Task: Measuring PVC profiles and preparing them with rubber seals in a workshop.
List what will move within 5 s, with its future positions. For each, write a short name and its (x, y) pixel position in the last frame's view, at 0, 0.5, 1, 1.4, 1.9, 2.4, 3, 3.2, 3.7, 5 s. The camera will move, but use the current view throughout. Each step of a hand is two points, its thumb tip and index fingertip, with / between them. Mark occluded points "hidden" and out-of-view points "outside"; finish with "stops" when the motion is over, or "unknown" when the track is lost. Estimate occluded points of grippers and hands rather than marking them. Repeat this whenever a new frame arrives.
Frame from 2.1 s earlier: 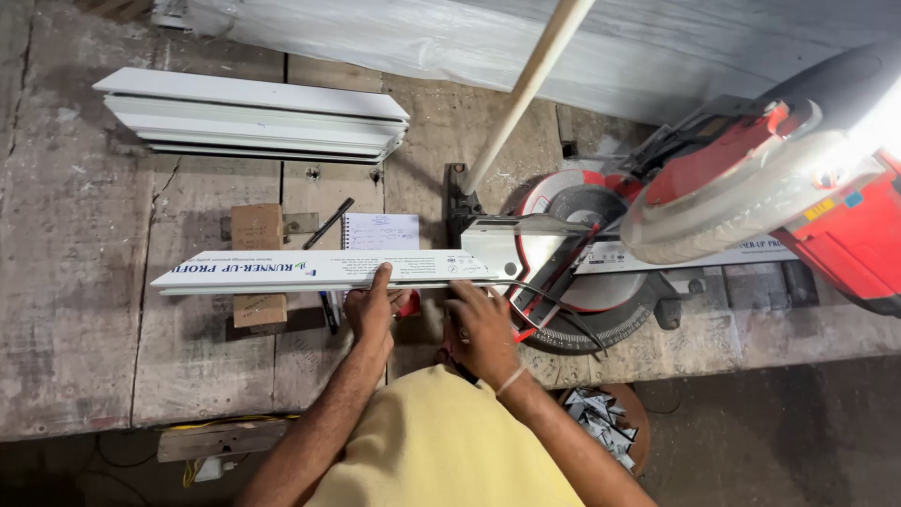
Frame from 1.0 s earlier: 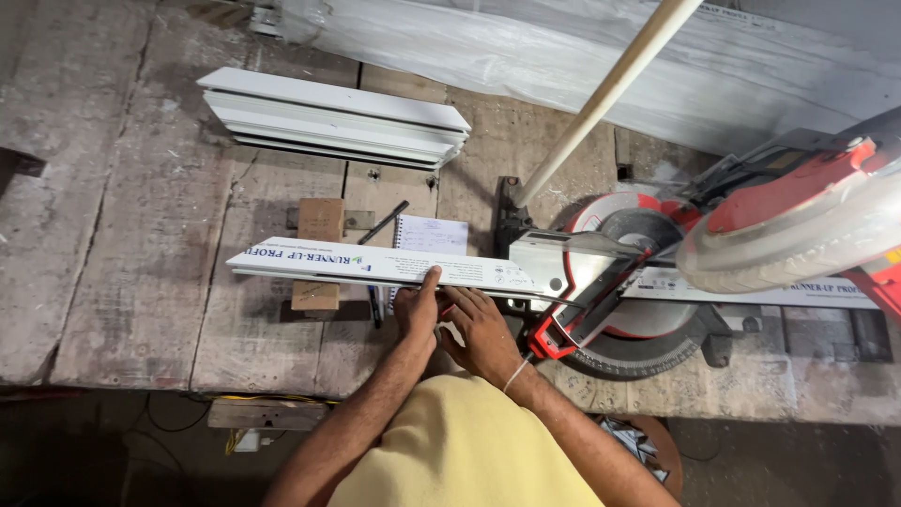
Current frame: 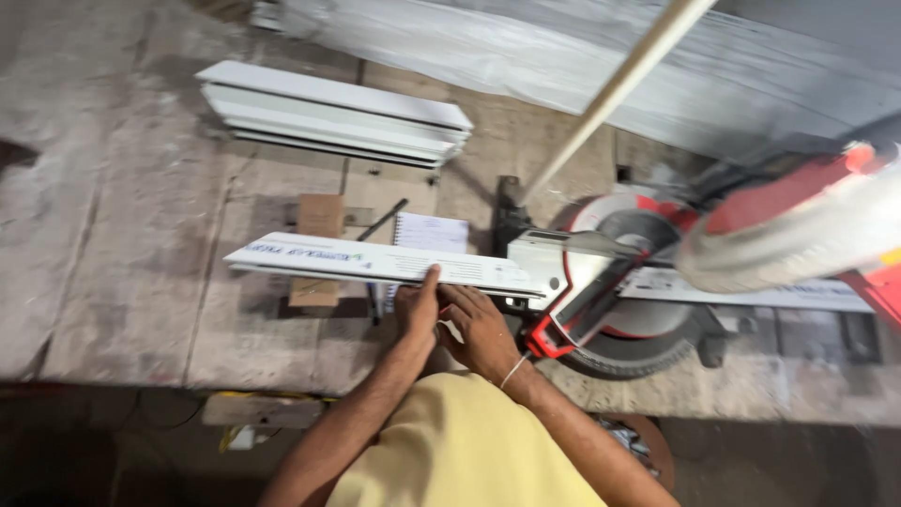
white mitred PVC profile with printed film: (384, 266) (381, 264) (383, 266) (389, 268) (383, 264) (430, 21) (302, 131) (330, 131) (322, 120) hidden
stack of white mitred PVC profiles: (335, 114) (335, 114) (335, 114) (335, 114) (335, 114) (335, 114) (335, 114) (335, 114) (335, 111) (345, 133)
left hand: (437, 269)/(439, 281) (435, 268)/(438, 273) (436, 271)/(442, 285) (437, 270)/(444, 281) (430, 272)/(435, 273) (318, 156)/(262, 86) (320, 122)/(331, 144) (337, 117)/(335, 149) (357, 137)/(345, 161) (341, 123)/(355, 153)
right hand: (440, 329)/(444, 316) (468, 324)/(479, 314) (463, 326)/(473, 318) (461, 323)/(472, 321) (474, 325)/(479, 311) (406, 311)/(410, 292) (400, 165)/(395, 122) (404, 154)/(397, 116) (403, 142)/(402, 93) (360, 133)/(370, 111)

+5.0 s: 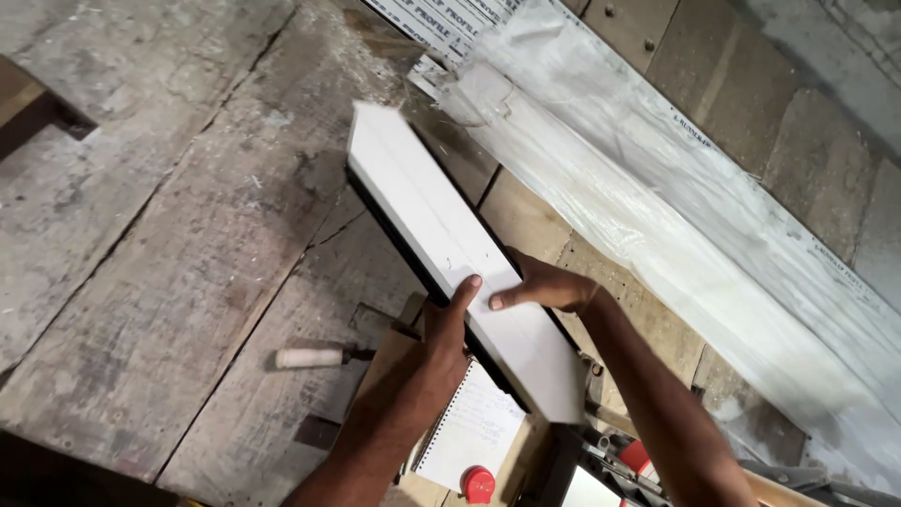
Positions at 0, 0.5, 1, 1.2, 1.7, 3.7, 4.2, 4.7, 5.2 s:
stack of white mitred PVC profiles: (462, 265) (523, 147) (501, 222) (502, 320) outside outside outside outside outside
left hand: (475, 279)/(459, 283) (467, 293)/(440, 179) (460, 303)/(446, 202) (464, 364)/(439, 252) outside unknown
right hand: (494, 309)/(496, 247) (467, 310)/(474, 223) (488, 306)/(507, 232) (549, 357)/(583, 276) outside outside outside outside unknown

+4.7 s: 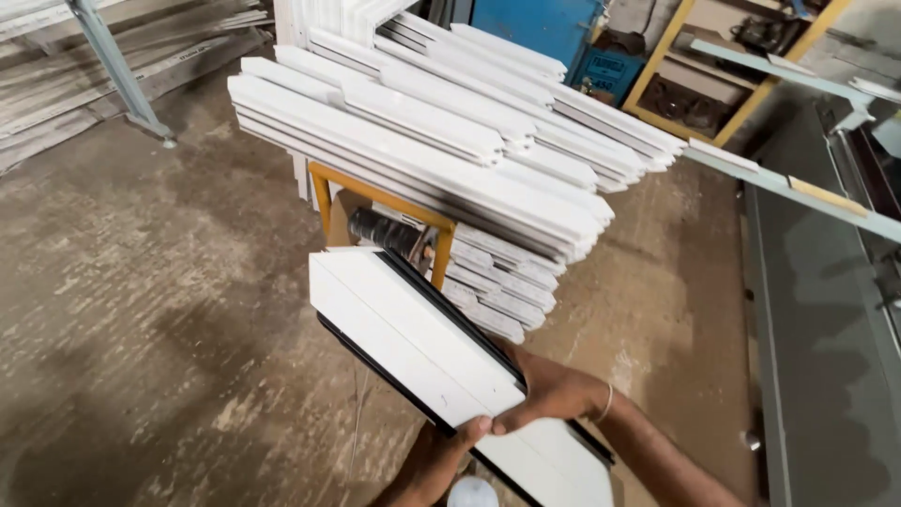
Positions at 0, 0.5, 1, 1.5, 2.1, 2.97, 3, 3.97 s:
stack of white mitred PVC profiles: (453, 373) (438, 183) (432, 154) (431, 152) (436, 139) (429, 162) stops
left hand: (479, 437)/(475, 394) (452, 184)/(454, 205) (440, 142)/(437, 173) (441, 138)/(432, 158) (440, 140)/(426, 155) (432, 145)/(394, 180) (430, 148)/(392, 181) (435, 140)/(398, 169)
right hand: (497, 431)/(487, 337) (458, 178)/(446, 159) (446, 135)/(437, 137) (448, 134)/(438, 135) (470, 111)/(457, 110) (457, 128)/(446, 135) (456, 127)/(446, 135) (447, 126)/(444, 123)

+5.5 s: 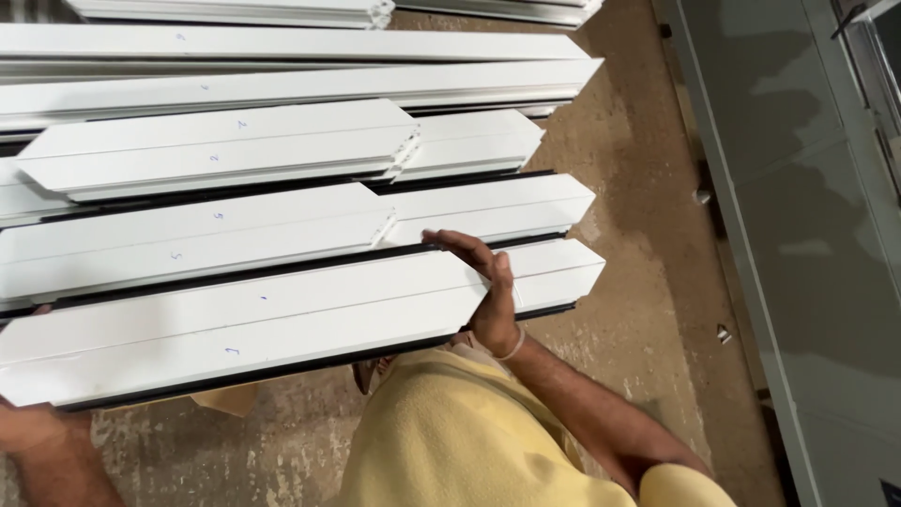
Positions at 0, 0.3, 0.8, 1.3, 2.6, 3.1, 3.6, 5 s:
stack of white mitred PVC profiles: (242, 327) (237, 338) (247, 338) (339, 306) (339, 306) (339, 306) hidden hidden
stack of white PVC profiles marked 5: (197, 239) (197, 239) (197, 239) (197, 239) (192, 241) (187, 195) (355, 284) outside
right hand: (502, 254)/(440, 239) (506, 257)/(444, 223) (481, 266)/(430, 251) (420, 231)/(418, 191) (394, 249)/(382, 193) (418, 220)/(407, 150) (601, 373)/(641, 316) outside

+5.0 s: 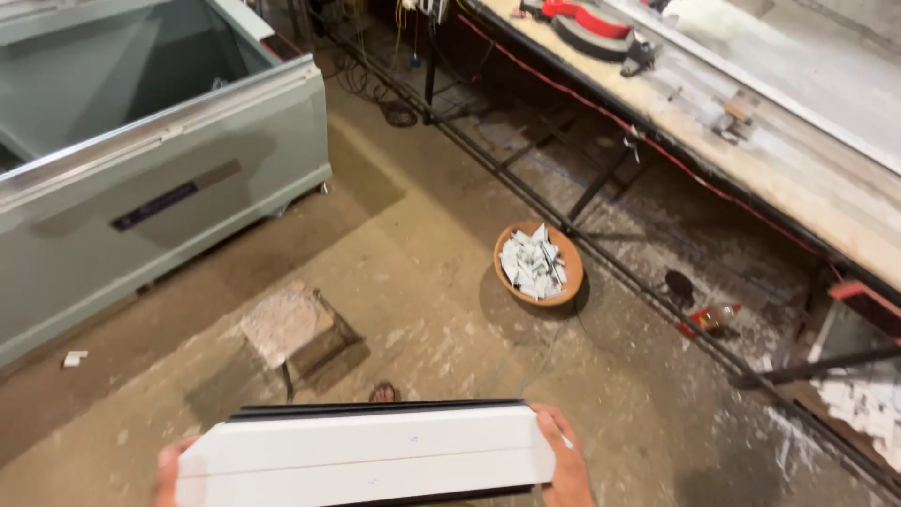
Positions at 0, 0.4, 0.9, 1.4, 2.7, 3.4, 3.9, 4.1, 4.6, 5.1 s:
stack of white PVC profiles marked 5: (369, 453) (422, 303) (432, 179) (434, 43) outside outside stops
left hand: (190, 443)/(217, 437) (274, 260)/(293, 267) (331, 157)/(332, 171) unknown
right hand: (545, 412)/(530, 409) (562, 276)/(543, 278) (548, 126)/(533, 130) (528, 12)/(518, 20) outside outside outside outside outside outside

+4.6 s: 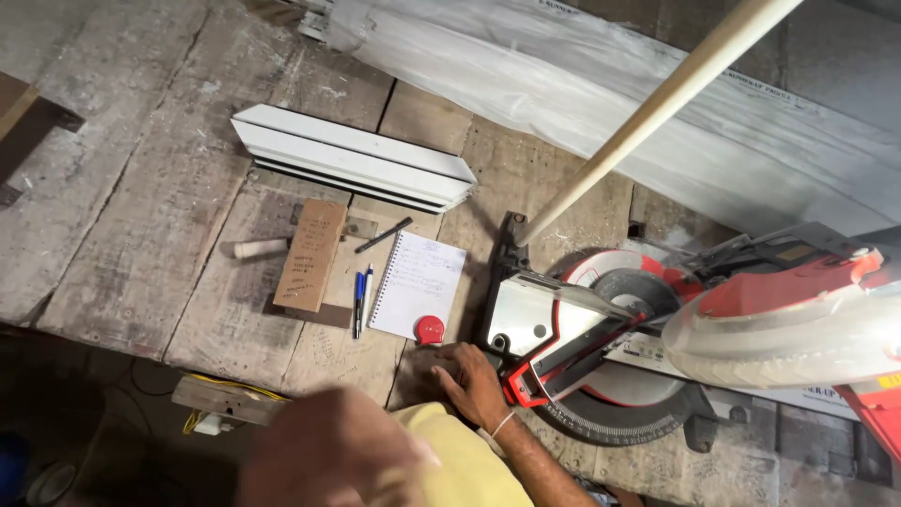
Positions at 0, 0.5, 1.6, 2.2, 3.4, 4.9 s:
stack of white PVC profiles marked 5: (355, 159) (355, 159) (308, 138) (142, 202) (128, 193) (128, 193)
white mitred PVC profile: hidden hidden hidden hidden (99, 203) (200, 190)
left hand: (351, 399)/(346, 372) (280, 297)/(288, 287) (299, 178)/(316, 111) (180, 275)/(114, 252) (120, 280)/(156, 278) (261, 262)/(309, 245)
right hand: (437, 371)/(441, 357) (419, 208)/(439, 178) (398, 187)/(409, 131) (364, 264)/(387, 220) (329, 324)/(339, 305) (354, 322)/(357, 294)

